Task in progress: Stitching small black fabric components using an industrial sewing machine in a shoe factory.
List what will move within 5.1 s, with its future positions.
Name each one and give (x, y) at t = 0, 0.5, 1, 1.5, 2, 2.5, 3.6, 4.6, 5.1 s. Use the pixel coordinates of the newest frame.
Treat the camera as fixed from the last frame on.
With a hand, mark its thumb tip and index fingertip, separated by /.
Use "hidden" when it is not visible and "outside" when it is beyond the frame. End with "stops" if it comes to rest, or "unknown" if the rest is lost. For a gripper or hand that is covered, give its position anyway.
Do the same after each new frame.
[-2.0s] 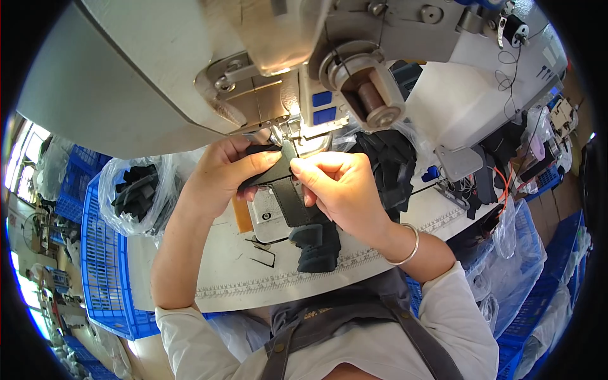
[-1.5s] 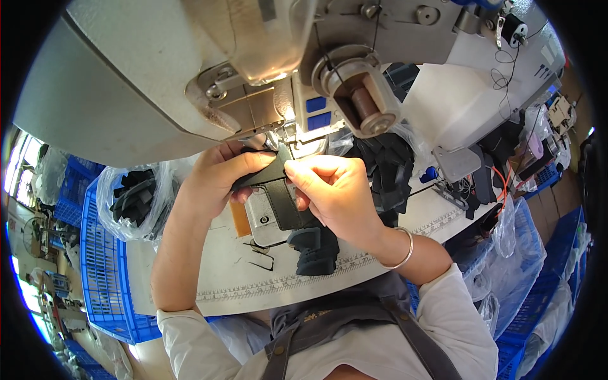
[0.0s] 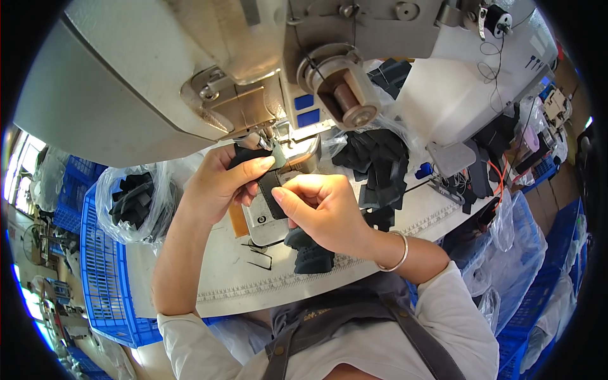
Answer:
black and grey fabric assembly with strap: (268, 179) (263, 169) (262, 168) (262, 166) (262, 165) (199, 169) hidden hidden hidden
dark grey fabric piece: hidden hidden hidden hidden hidden hidden (292, 226) (303, 215) (306, 213)
black T-shaped fabric piece: hidden hidden hidden hidden hidden hidden (379, 219) (321, 242) (327, 244)
left hand: (267, 159)/(265, 165) (258, 148)/(259, 151) (254, 150)/(256, 148) (251, 149)/(255, 144) (250, 147)/(256, 142) (190, 152)/(186, 144) (295, 241)/(288, 231) (297, 220)/(287, 223) (301, 220)/(297, 217)
right hand: (277, 198)/(277, 207) (275, 183)/(278, 199) unknown

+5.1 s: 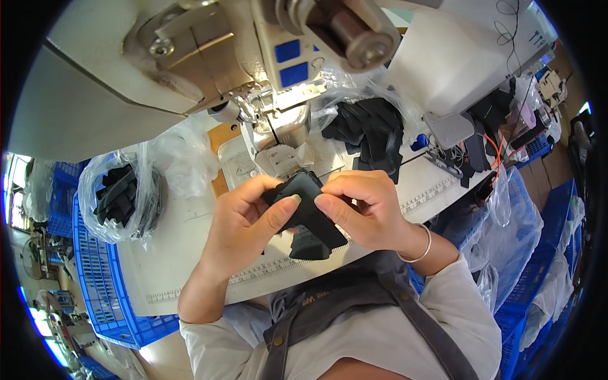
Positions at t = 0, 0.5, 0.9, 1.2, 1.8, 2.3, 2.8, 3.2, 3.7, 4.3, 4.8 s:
dark grey fabric piece: (297, 193) (250, 159) (249, 145) (244, 142) (245, 140) (243, 134) (237, 131) (236, 128) (167, 145) hidden hidden
black T-shaped fabric piece: (323, 226) (274, 195) (265, 180) (257, 175) (255, 174) (257, 172) (248, 158) (246, 155) (181, 163) hidden hidden
black T-shaped fabric piece: hidden hidden hidden hidden hidden hidden hidden hidden hidden (364, 201) (350, 192)
left hand: (292, 200)/(287, 198) (244, 145)/(254, 154) (242, 129)/(250, 124) (235, 127)/(242, 123) (235, 126)/(241, 133) (247, 138)/(244, 152) (234, 120)/(238, 122) (231, 119)/(236, 117) (165, 132)/(169, 140) (173, 194)/(163, 205) (311, 255)/(307, 244)
right hand: (318, 204)/(326, 207) (273, 154)/(282, 180) (271, 144)/(278, 170) (267, 144)/(270, 165) (267, 146)/(271, 170) (265, 175)/(269, 192) (258, 152)/(270, 178) (257, 151)/(269, 178) (310, 183)/(309, 196) (376, 222)/(374, 196) (372, 203)/(371, 195)

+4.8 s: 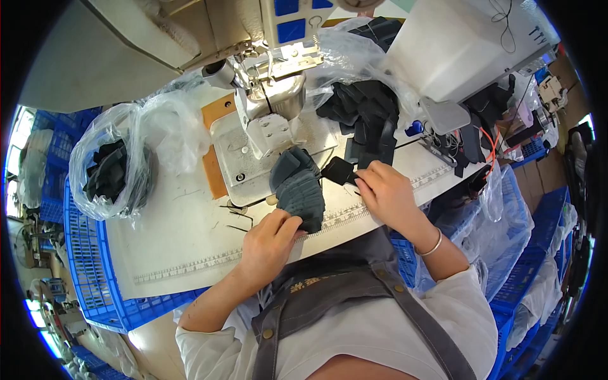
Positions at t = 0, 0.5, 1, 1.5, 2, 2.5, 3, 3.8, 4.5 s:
dark grey fabric piece: hidden hidden (290, 196) (287, 205) (284, 198) (284, 207) (283, 200) (268, 156) (241, 118)
black T-shaped fabric piece: (342, 173) (364, 162) (358, 169) (334, 172) (312, 220) (305, 230) (310, 231) (292, 189) (260, 156)
left hand: (301, 235)/(296, 222) (296, 231)/(291, 223) (282, 197)/(278, 196) (293, 215)/(280, 196) (287, 207)/(283, 208) (286, 215)/(279, 219) (286, 210)/(277, 215) (260, 155)/(260, 159) (234, 106)/(244, 107)
right hand: (364, 185)/(363, 177) (367, 187)/(370, 177) (363, 190)/(369, 180) (346, 193)/(341, 175) (318, 216)/(317, 209) (310, 227)/(308, 214) (307, 215)/(308, 209) (294, 164)/(296, 165) (268, 119)/(275, 138)

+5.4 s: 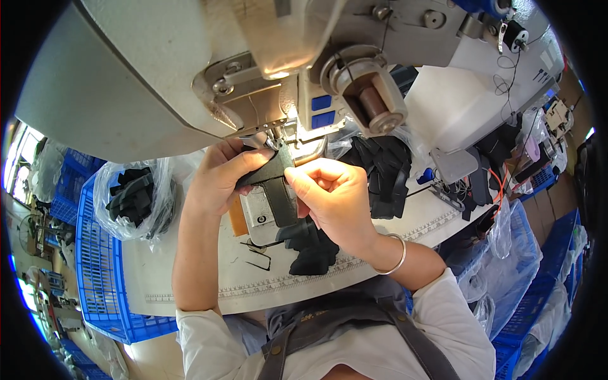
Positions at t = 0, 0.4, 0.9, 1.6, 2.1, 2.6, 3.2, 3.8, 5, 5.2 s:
dark grey fabric piece: (269, 167) (266, 158) (264, 155) (260, 153) (261, 154) (136, 182) hidden hidden hidden hidden
black T-shaped fabric piece: (279, 200) (275, 191) (275, 190) (268, 174) (271, 178) hidden hidden hidden hidden hidden
dark grey fabric piece: hidden hidden hidden hidden hidden (293, 230) (292, 233) (294, 230) (313, 215) (316, 216)
black T-shaped fabric piece: hidden hidden hidden hidden hidden hidden (383, 195) (375, 210) (331, 243) (338, 249)
left hand: (262, 154)/(268, 146) (265, 160)/(268, 167) (267, 161)/(267, 168) (255, 145)/(258, 140) (257, 149)/(261, 145) (139, 173)/(126, 160) (290, 248)/(286, 220) (286, 240)/(285, 232) (306, 225)/(297, 230) (309, 229)/(301, 226)
right hand: (290, 172)/(286, 182) (280, 193)/(284, 211) (280, 202)/(289, 217) (276, 177)/(283, 198) (277, 184)/(285, 202) (383, 201)/(383, 198) (397, 194)/(387, 185) (375, 226)/(391, 214) (330, 237)/(329, 230) (334, 226)/(338, 228)

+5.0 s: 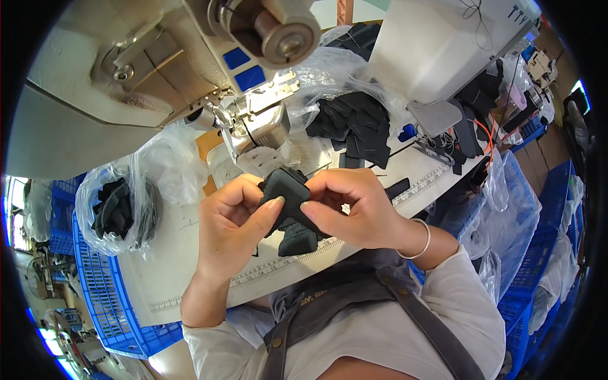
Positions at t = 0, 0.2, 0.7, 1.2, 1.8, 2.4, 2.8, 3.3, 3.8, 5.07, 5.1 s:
dark grey fabric piece: (284, 192) (287, 192) (285, 190) (227, 157) (227, 148) (228, 145) (224, 140) (219, 136) (217, 136) hidden hidden
black T-shaped fabric piece: (309, 218) (317, 224) (316, 226) (249, 189) (242, 181) (240, 180) (239, 178) (234, 165) (231, 160) hidden hidden
left hand: (278, 204)/(270, 211) (281, 207)/(272, 206) (282, 199)/(284, 200) (220, 138)/(230, 141) (218, 132)/(224, 132) (219, 137)/(225, 142) (225, 141)/(228, 151) (218, 130)/(222, 129) (216, 125)/(219, 122) (303, 255)/(289, 237) (303, 251)/(287, 234)
right hand: (306, 212)/(305, 205) (309, 200)/(315, 201) (309, 199)/(315, 202) (251, 152)/(257, 175) (248, 151)/(252, 168) (247, 150)/(256, 174) (249, 182)/(259, 196) (243, 168)/(250, 180) (242, 159)/(251, 180) (384, 193)/(384, 185) (382, 195)/(381, 185)

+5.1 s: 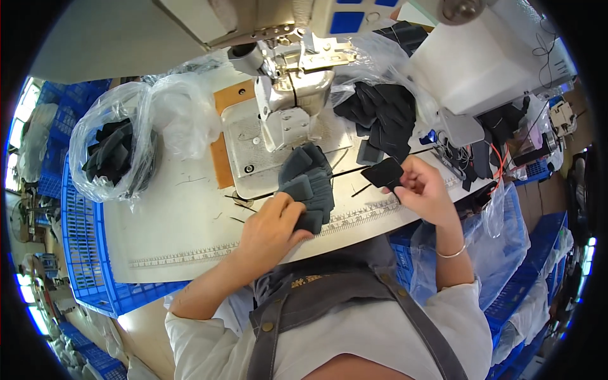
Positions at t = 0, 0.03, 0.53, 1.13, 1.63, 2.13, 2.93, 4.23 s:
dark grey fabric piece: (296, 189) (298, 189) (292, 179) (304, 162) (301, 162) (313, 168) (286, 146) (263, 106)
black T-shaped fabric piece: (385, 175) (384, 175) (334, 171) (320, 190) (316, 194) (330, 213) (307, 197) (272, 147)
left hand: (307, 235)/(297, 214) (306, 232)/(296, 211) (290, 193)/(283, 185) (298, 167)/(284, 174) (297, 168)/(280, 176) (308, 176)/(305, 167) (282, 138)/(279, 148) (260, 92)/(265, 85)
right hand: (398, 192)/(400, 183) (396, 192)/(398, 183) (350, 190)/(355, 179) (324, 197)/(325, 183) (319, 194)/(322, 182) (333, 188)/(343, 193) (309, 159)/(313, 173) (289, 114)/(291, 141)

